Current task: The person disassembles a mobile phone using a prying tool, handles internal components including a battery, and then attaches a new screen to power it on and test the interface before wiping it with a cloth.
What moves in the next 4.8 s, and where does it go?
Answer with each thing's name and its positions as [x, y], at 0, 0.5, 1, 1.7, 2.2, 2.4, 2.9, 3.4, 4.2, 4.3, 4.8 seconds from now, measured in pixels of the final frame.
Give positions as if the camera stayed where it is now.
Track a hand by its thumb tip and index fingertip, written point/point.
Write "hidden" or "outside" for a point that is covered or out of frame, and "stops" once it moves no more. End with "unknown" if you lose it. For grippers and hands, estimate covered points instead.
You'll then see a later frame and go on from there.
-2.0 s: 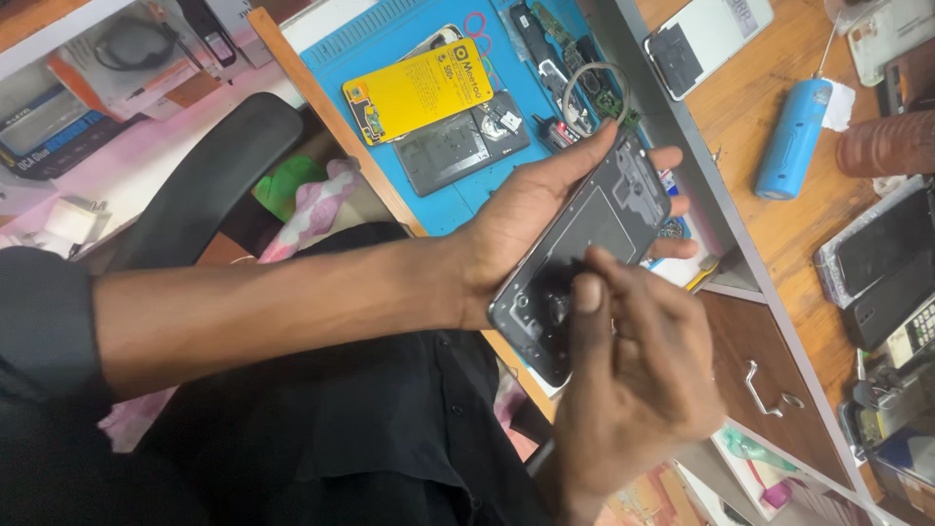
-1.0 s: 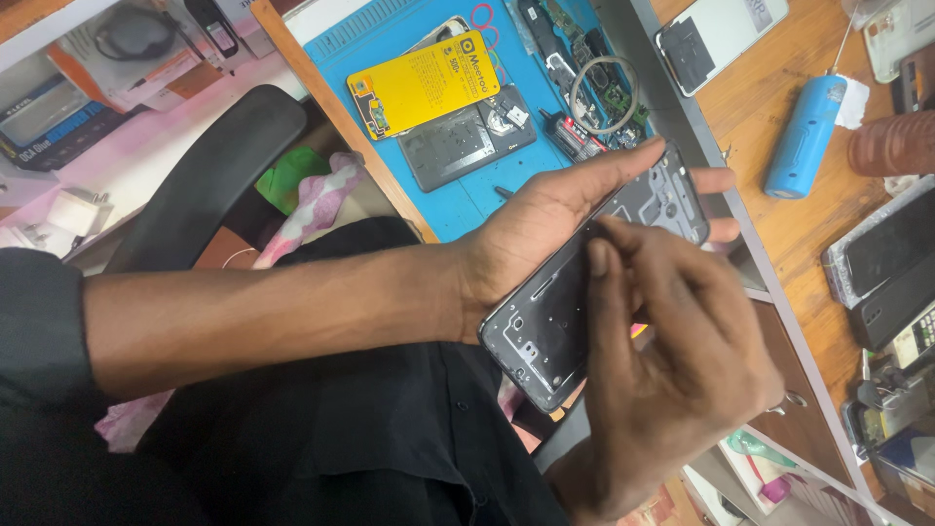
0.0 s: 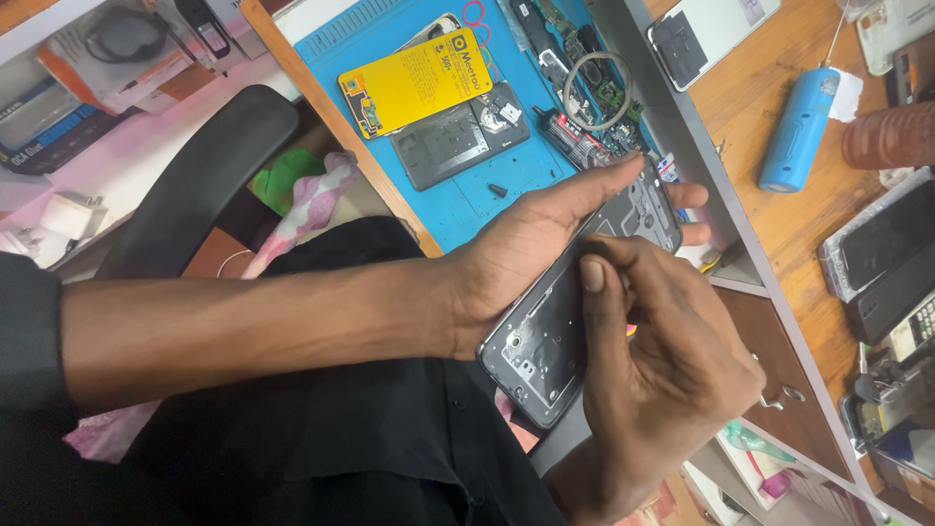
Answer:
black phone chassis without screen: [577, 289] [577, 288] [571, 293] [573, 280] [577, 274] [583, 260] [584, 257] [603, 244] [603, 236] stops
left hand: [635, 152]/[694, 212] [626, 157]/[692, 211] [604, 164]/[669, 200] [599, 147]/[653, 172] [609, 142]/[670, 172] [607, 141]/[656, 152] [610, 127]/[668, 165] [627, 113]/[698, 139] [617, 104]/[687, 133] [618, 101]/[694, 127] [617, 101]/[687, 132]
right hand: [595, 254]/[617, 235] [598, 254]/[622, 235] [536, 292]/[566, 272] [534, 300]/[555, 276] [526, 333]/[545, 298] [556, 289]/[573, 267] [545, 295]/[565, 270] [542, 355]/[558, 316] [548, 334]/[561, 303] [561, 321]/[579, 295] [555, 317]/[572, 293]

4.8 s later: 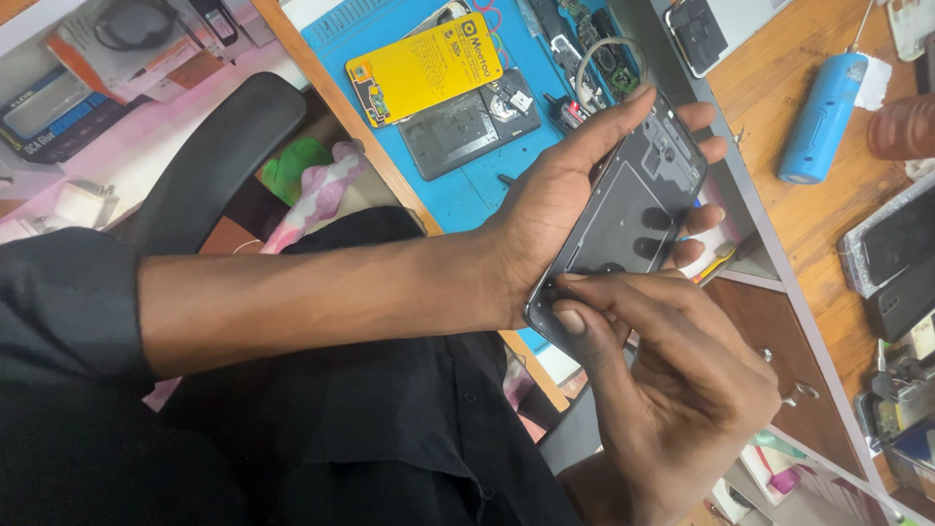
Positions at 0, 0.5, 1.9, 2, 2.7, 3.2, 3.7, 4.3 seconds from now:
black phone chassis without screen: [618, 225] [616, 224] [609, 237] [610, 237] [607, 242] [610, 250] [609, 255] [625, 261]
left hand: [636, 86]/[708, 120] [634, 90]/[709, 119] [631, 108]/[692, 136] [629, 106]/[692, 133] [630, 117]/[687, 149] [642, 124]/[698, 160] [638, 137]/[690, 173] [678, 131]/[745, 174]
right hand: [569, 308]/[587, 283] [569, 305]/[586, 277] [548, 314]/[571, 287] [550, 308]/[572, 287] [541, 353]/[552, 323] [568, 367]/[559, 296] [571, 368]/[561, 305] [570, 345]/[577, 312]

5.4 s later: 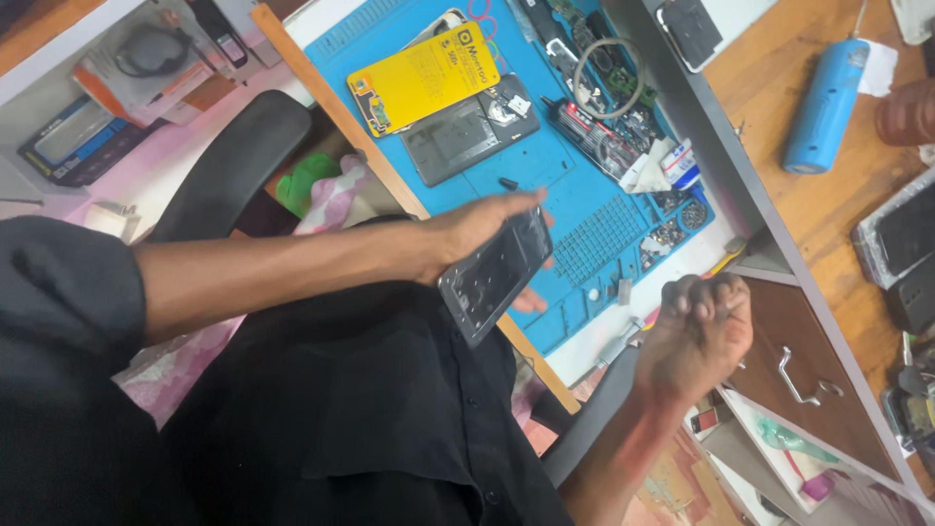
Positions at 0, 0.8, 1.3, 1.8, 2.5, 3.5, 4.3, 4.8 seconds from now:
black phone chassis without screen: [497, 272] [565, 191] [541, 231] [548, 256] [635, 205] [681, 216] [632, 339] [649, 239]
small thin prying tool: hidden hidden [542, 335] [543, 346] [671, 340] [679, 375] [846, 313] [808, 319]
left hand: [542, 192]/[552, 233] [575, 87]/[621, 106] [547, 149]/[564, 159] [571, 188]/[583, 201] [641, 95]/[713, 138] [679, 85]/[774, 145] [712, 223]/[777, 212] [615, 336]/[623, 126]
right hand: [713, 298]/[716, 300] [559, 293]/[573, 278] [516, 301]/[532, 289] [513, 313]/[527, 301] [648, 328]/[644, 324] [660, 370]/[638, 363] [827, 356]/[809, 347] [757, 330]/[765, 333]

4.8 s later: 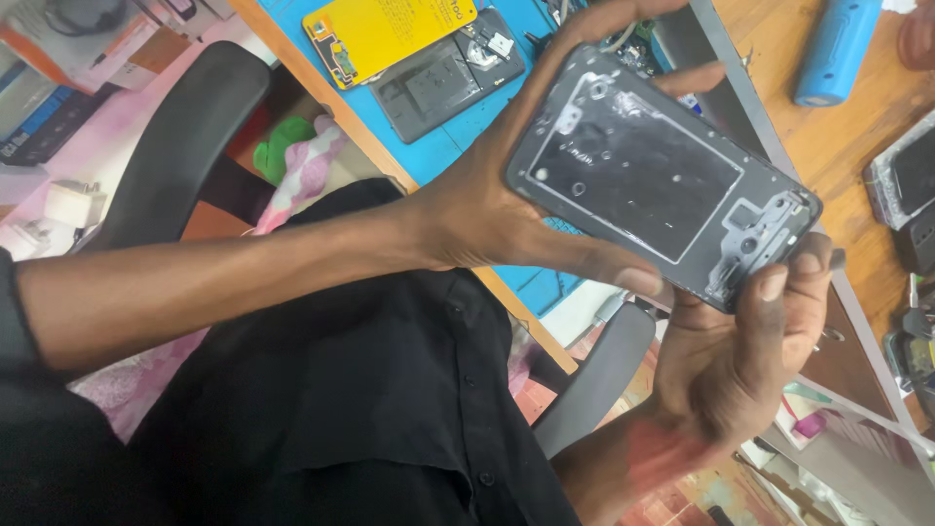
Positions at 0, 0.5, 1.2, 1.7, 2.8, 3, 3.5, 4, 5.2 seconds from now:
black phone chassis without screen: [660, 178] [652, 186] [620, 230] [603, 225] [594, 231] [591, 231] [589, 227] [596, 215] [600, 221]
left hand: [625, 288]/[634, 35] [649, 270]/[655, 78] [619, 341]/[665, 112] [618, 324]/[651, 149] [608, 332]/[623, 114] [598, 327]/[627, 109] [600, 327]/[624, 107] [597, 314]/[627, 176] [584, 344]/[645, 211]
right hand: [777, 274]/[784, 277] [842, 246]/[860, 225] [637, 173]/[677, 153] [611, 183]/[625, 161] [604, 182]/[615, 167] [606, 182]/[619, 163] [606, 180]/[613, 165] [542, 251]/[571, 216] [578, 236]/[597, 206]

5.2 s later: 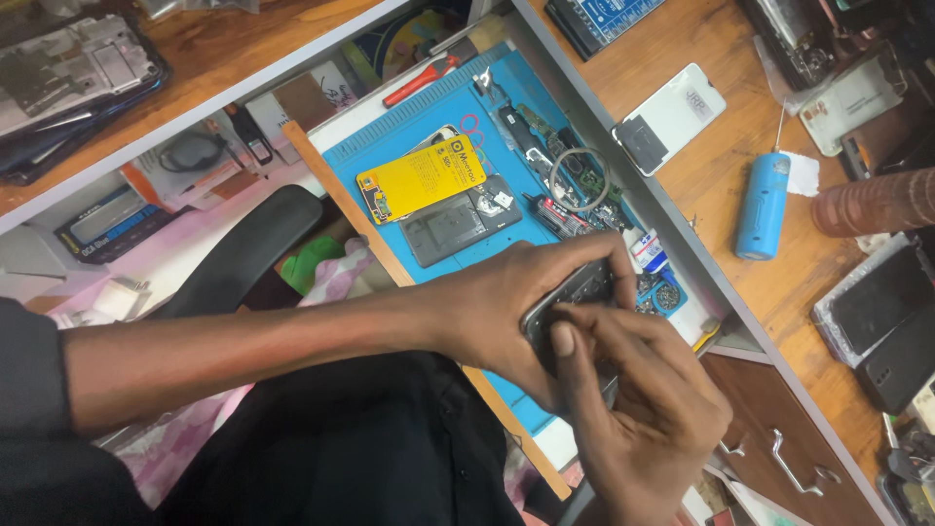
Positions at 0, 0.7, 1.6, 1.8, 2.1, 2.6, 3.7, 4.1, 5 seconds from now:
black phone chassis without screen: [581, 316] [577, 304] [560, 307] [555, 305] [552, 304] [557, 316] [550, 353] [547, 378] [558, 400]
left hand: [573, 411]/[614, 310] [561, 399]/[597, 294] [555, 398]/[587, 290] [548, 396]/[587, 292] [544, 386]/[582, 285] [554, 405]/[595, 299] [527, 450]/[579, 328] [531, 456]/[612, 320] [567, 405]/[624, 284]
right hand: [566, 327]/[579, 304] [540, 336]/[553, 313] [568, 310]/[585, 285] [553, 310]/[573, 288] [536, 308]/[554, 286] [561, 323]/[577, 304] [527, 355]/[534, 331] [545, 341]/[561, 316] [577, 334]/[592, 308]

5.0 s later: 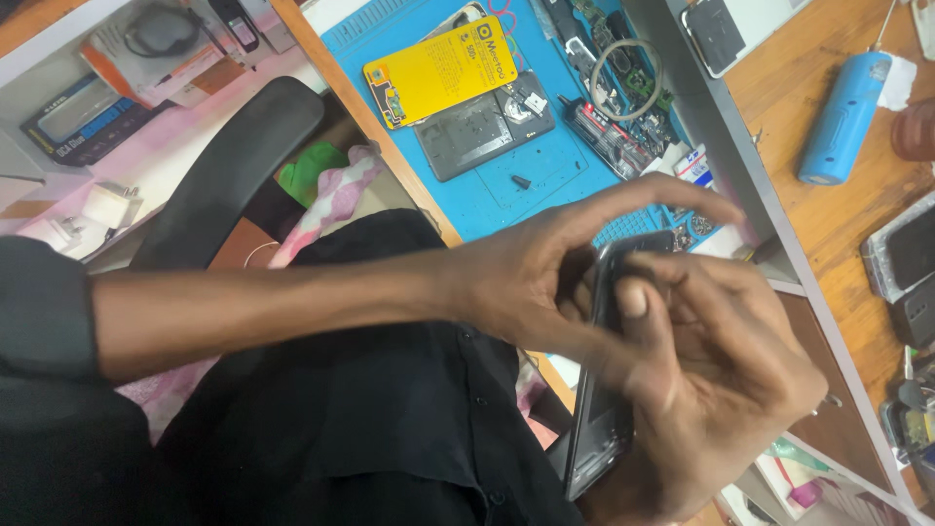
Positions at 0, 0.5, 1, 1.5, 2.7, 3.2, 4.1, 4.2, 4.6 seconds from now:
black phone chassis without screen: [611, 365] [581, 302] [580, 313] [578, 318] [575, 294] [587, 291] [582, 292] [581, 292] [582, 272]
left hand: [629, 377]/[705, 231] [605, 191]/[705, 216] [613, 197]/[681, 224] [610, 203]/[673, 259] [607, 170]/[667, 223] [626, 177]/[680, 225] [608, 171]/[672, 217] [614, 171]/[675, 217] [599, 159]/[661, 199]
right hand: [636, 287]/[660, 257] [659, 224]/[700, 203] [646, 226]/[661, 216] [662, 234]/[679, 219] [558, 291]/[578, 258] [569, 301]/[588, 267] [569, 283]/[592, 255] [565, 288]/[588, 256] [548, 313]/[563, 284]

